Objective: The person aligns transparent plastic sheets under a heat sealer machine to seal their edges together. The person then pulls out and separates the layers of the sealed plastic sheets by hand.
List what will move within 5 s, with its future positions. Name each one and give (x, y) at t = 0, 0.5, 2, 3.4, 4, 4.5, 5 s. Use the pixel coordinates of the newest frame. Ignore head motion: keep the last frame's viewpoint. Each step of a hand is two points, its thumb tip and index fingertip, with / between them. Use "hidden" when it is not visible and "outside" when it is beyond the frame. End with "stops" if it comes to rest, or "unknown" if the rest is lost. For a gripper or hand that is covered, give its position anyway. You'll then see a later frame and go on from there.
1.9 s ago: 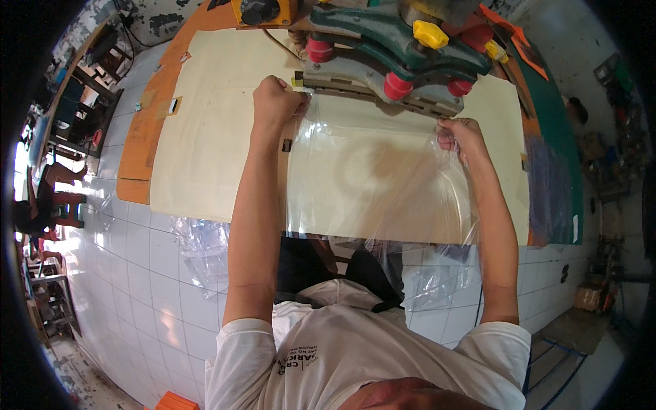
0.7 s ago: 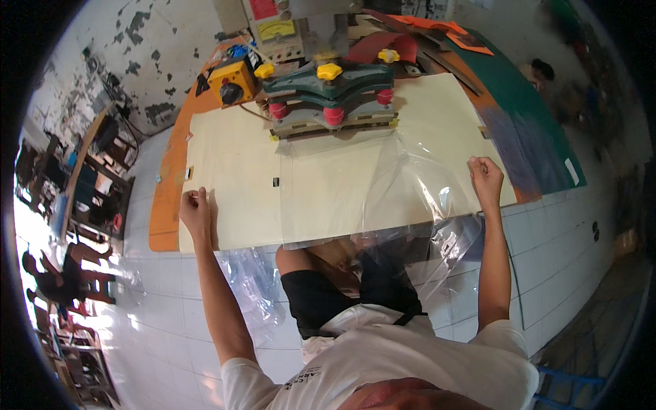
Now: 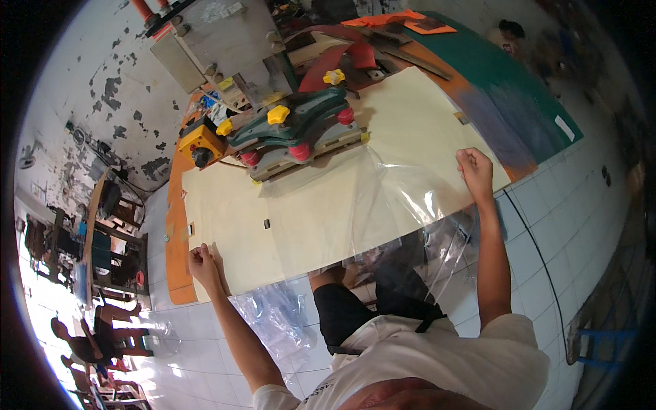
right hand: (460, 152)/(459, 158) (468, 150)/(465, 156) (473, 146)/(471, 151) (474, 147)/(472, 151) (476, 146)/(474, 151) (474, 144)/(472, 148) (447, 147)/(446, 152)

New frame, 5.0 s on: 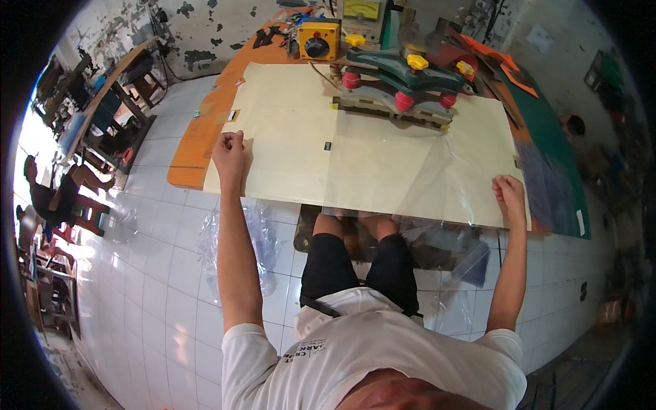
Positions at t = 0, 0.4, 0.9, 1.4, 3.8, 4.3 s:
transparent plastic sheets: (400, 179) (400, 179) (398, 182) (391, 182) (425, 201) (432, 204)
left hand: (240, 133)/(239, 139) (240, 135)/(239, 141) (241, 136)/(240, 144) (240, 136)/(240, 144) (358, 170)/(350, 175) (355, 158)/(347, 168)
right hand: (499, 176)/(496, 180) (459, 134)/(456, 143) (441, 129)/(442, 137) (438, 133)/(446, 138) (533, 189)/(525, 200) (528, 197)/(523, 204)

